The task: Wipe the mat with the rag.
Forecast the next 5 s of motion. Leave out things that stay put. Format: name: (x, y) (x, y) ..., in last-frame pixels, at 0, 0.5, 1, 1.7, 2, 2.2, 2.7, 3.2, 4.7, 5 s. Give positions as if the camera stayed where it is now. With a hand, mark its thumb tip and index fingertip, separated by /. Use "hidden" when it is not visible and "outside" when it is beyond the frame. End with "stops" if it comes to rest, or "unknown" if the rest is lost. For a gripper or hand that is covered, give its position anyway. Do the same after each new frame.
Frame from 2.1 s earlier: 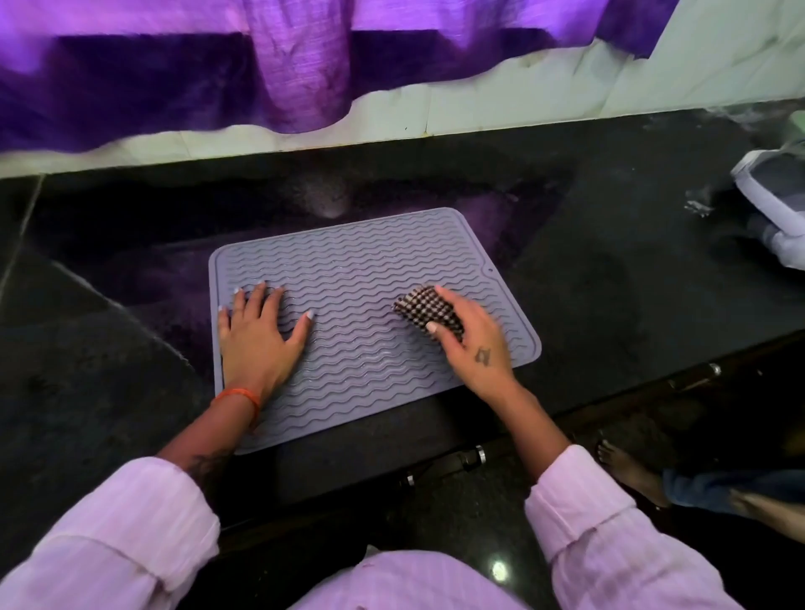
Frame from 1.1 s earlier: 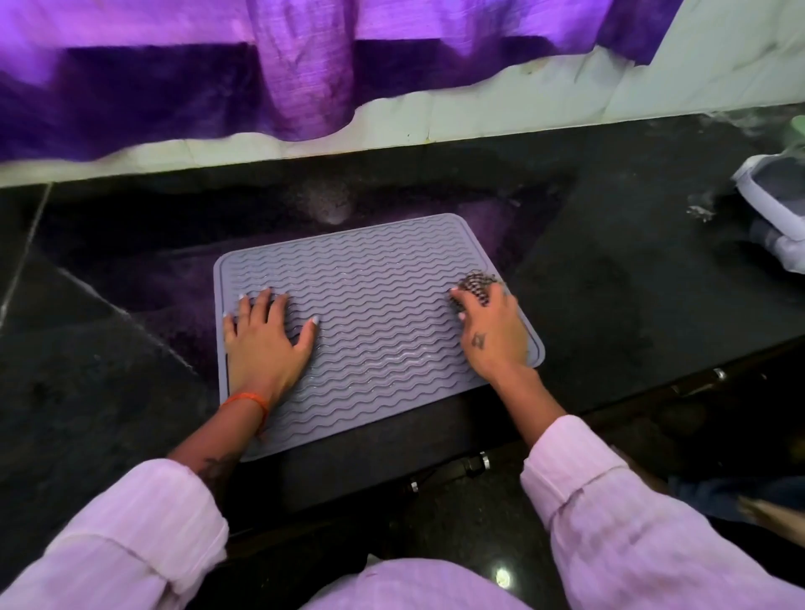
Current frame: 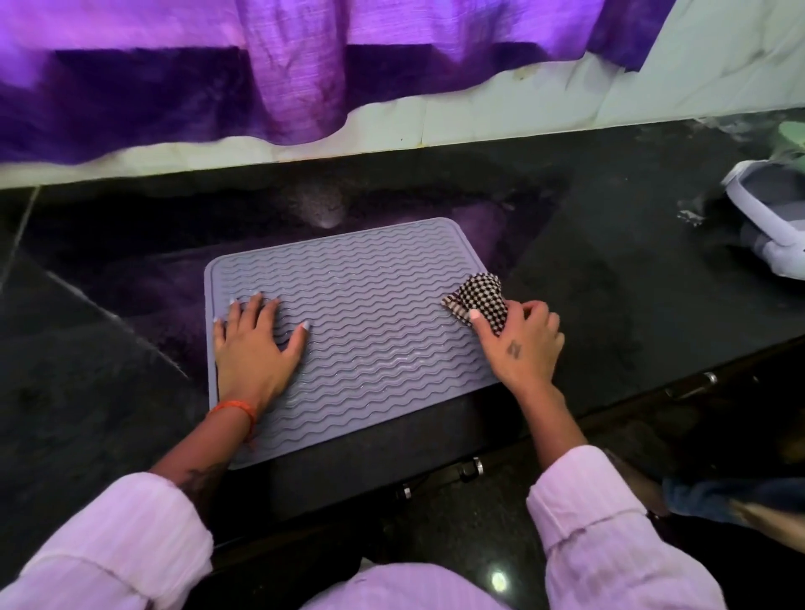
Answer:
black and white checkered rag: (479, 302) (490, 307) (448, 307) (396, 349) (505, 305) (504, 305) (488, 283) (458, 288) (428, 303) (411, 321)
right hand: (479, 312)/(508, 307) (491, 335)/(510, 301) (457, 331)/(456, 300) (402, 319)/(374, 320) (495, 308)/(507, 299) (511, 325)/(525, 306) (499, 298)/(513, 279) (465, 293)/(475, 276) (425, 316)/(426, 294) (418, 304)/(389, 314)

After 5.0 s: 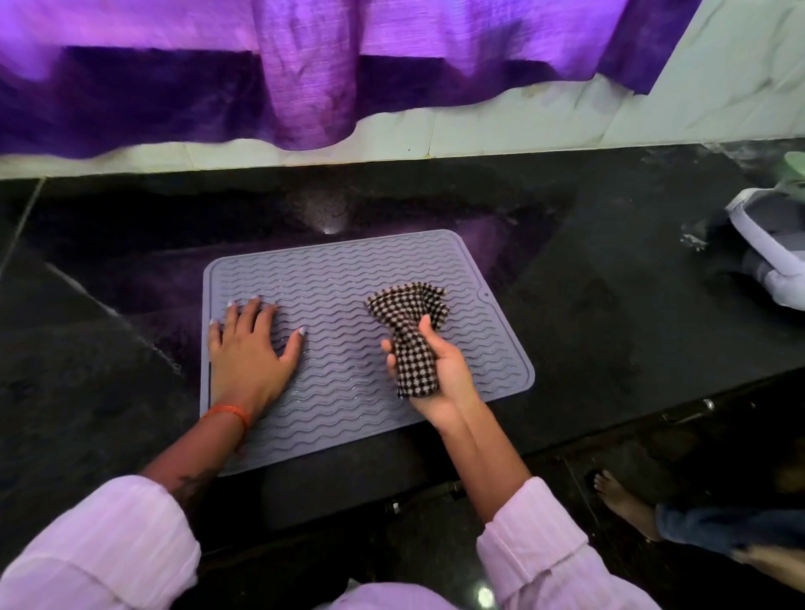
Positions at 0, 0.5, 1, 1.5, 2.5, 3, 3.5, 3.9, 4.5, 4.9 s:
black and white checkered rag: (409, 335) (479, 320) (474, 279) (446, 243) (190, 276) (453, 271) (377, 299) (215, 330) (502, 331) (383, 349)
left hand: (299, 328)/(272, 305) (299, 330)/(273, 304) (252, 325)/(236, 297) (219, 326)/(205, 307) (197, 334)/(193, 302) (202, 325)/(199, 297) (204, 322)/(200, 297) (199, 321)/(196, 301) (203, 325)/(200, 302) (204, 325)/(202, 302)
right hand: (417, 318)/(388, 326) (507, 295)/(461, 300) (471, 271)/(489, 260) (435, 256)/(456, 228) (182, 297)/(192, 257) (451, 283)/(466, 253) (365, 320)/(379, 279) (197, 360)/(206, 306) (503, 366)/(502, 324) (373, 378)/(375, 335)

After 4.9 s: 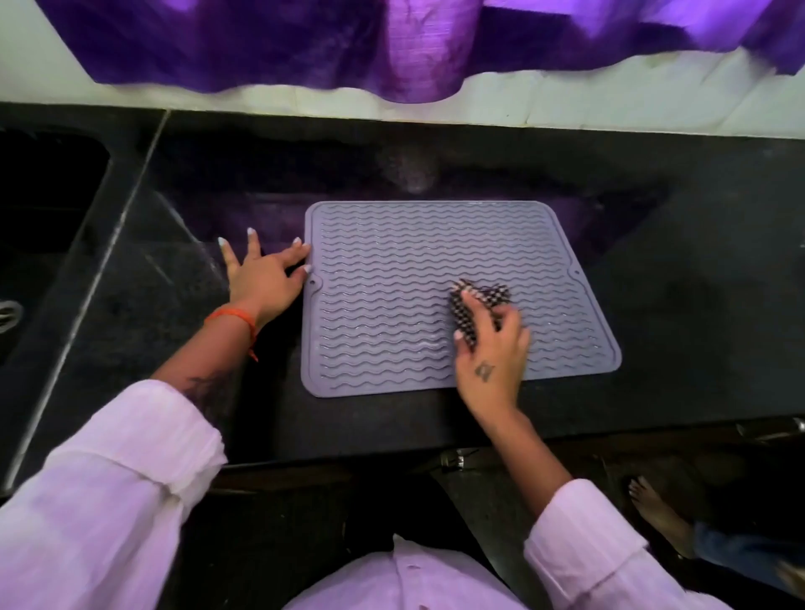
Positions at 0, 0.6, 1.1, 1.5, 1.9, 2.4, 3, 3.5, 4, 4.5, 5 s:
black and white checkered rag: (474, 307) (298, 319) (411, 293) (344, 199) (318, 211) (320, 244) (312, 304) (329, 377) (315, 360) (431, 291) (395, 356)
left hand: (306, 261)/(303, 240) (283, 250)/(304, 237) (312, 261)/(305, 239) (311, 260)/(305, 236) (311, 262)/(305, 236) (298, 251)/(293, 242) (297, 250)/(294, 247) (309, 262)/(293, 244) stops
right hand: (459, 334)/(468, 292) (292, 340)/(294, 292) (402, 293)/(404, 279) (349, 197)/(354, 160) (328, 217)/(327, 184) (348, 251)/(318, 220) (347, 310)/(307, 280) (360, 364)/(316, 352) (337, 351)/(300, 334) (436, 269)/(423, 277) (393, 361)/(386, 318)

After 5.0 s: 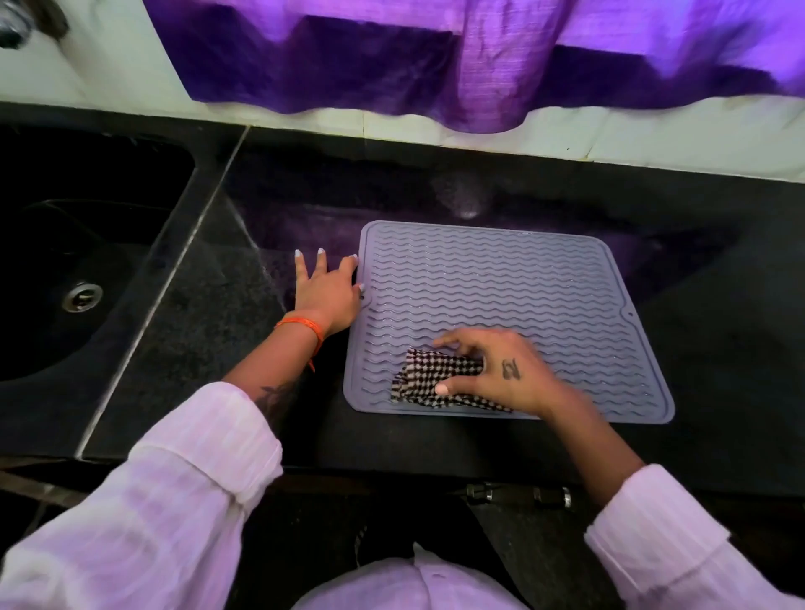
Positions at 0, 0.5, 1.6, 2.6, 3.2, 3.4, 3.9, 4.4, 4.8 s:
black and white checkered rag: (436, 379) (431, 361) (393, 259) (392, 254) (477, 256) (480, 260) (446, 299) (441, 286) (439, 279)
left hand: (358, 278)/(351, 253) (359, 278)/(357, 238) (395, 280)/(362, 222) (397, 280)/(359, 224) (400, 276)/(362, 224) (399, 274)/(370, 227) (397, 272)/(374, 234) (403, 273)/(384, 238) (403, 273)/(385, 242)
right hand: (435, 384)/(432, 340) (440, 377)/(429, 335) (399, 271)/(387, 236) (403, 257)/(400, 238) (472, 228)/(462, 243) (460, 258)/(467, 241) (469, 306)/(455, 275) (454, 287)/(438, 262) (462, 279)/(439, 254)

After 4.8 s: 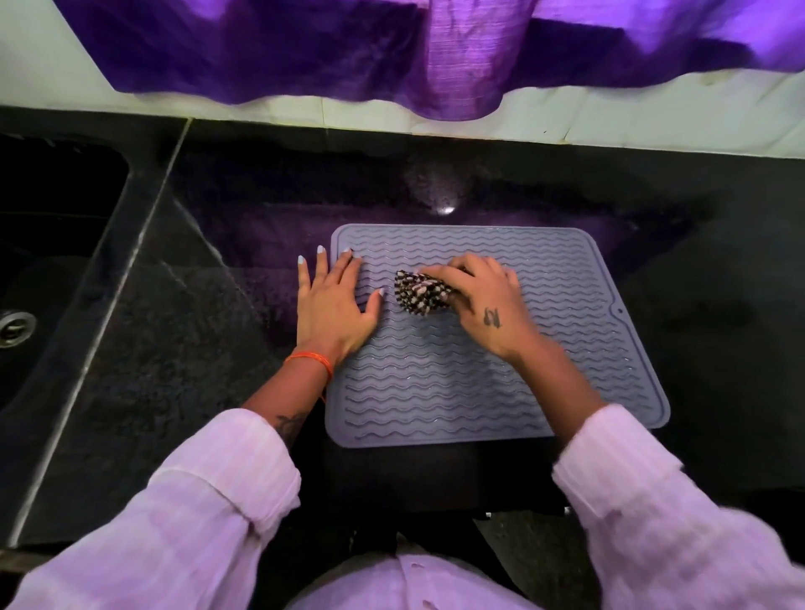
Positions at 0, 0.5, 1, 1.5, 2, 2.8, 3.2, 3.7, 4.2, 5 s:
black and white checkered rag: (421, 292) (484, 353) (455, 354) (493, 340) (475, 349) (483, 349) (529, 343) (488, 356) (533, 353) (554, 344)
right hand: (447, 291)/(420, 264) (497, 364)/(475, 341) (480, 356)/(450, 335) (497, 335)/(478, 310) (453, 359)/(428, 336) (460, 350)/(436, 336) (542, 330)/(512, 312) (470, 360)/(447, 339) (531, 352)/(506, 328) (486, 345)/(484, 328)

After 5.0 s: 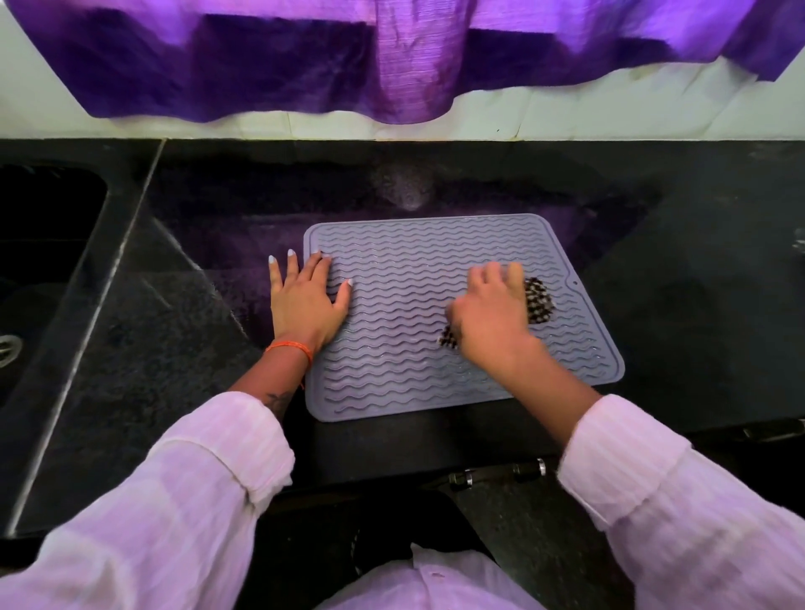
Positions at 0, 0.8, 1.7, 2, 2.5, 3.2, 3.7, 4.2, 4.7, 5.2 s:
black and white checkered rag: (509, 311) (470, 327) (479, 326) (522, 316) (515, 324) (449, 355) (413, 361) (403, 336) (398, 323) (396, 281)
left hand: (347, 277)/(326, 252) (347, 277)/(326, 253) (346, 278)/(325, 254) (347, 277)/(325, 254) (348, 277)/(326, 254) (349, 277)/(326, 255) (349, 276)/(326, 254) (350, 278)/(334, 254) (363, 260)/(355, 236) (357, 259)/(356, 237)
right hand: (448, 318)/(447, 304) (438, 330)/(422, 317) (459, 319)/(436, 307) (483, 317)/(468, 308) (514, 310)/(499, 284) (425, 348)/(420, 334) (410, 339)/(404, 304) (413, 338)/(398, 302) (402, 326)/(398, 299) (396, 278)/(395, 256)

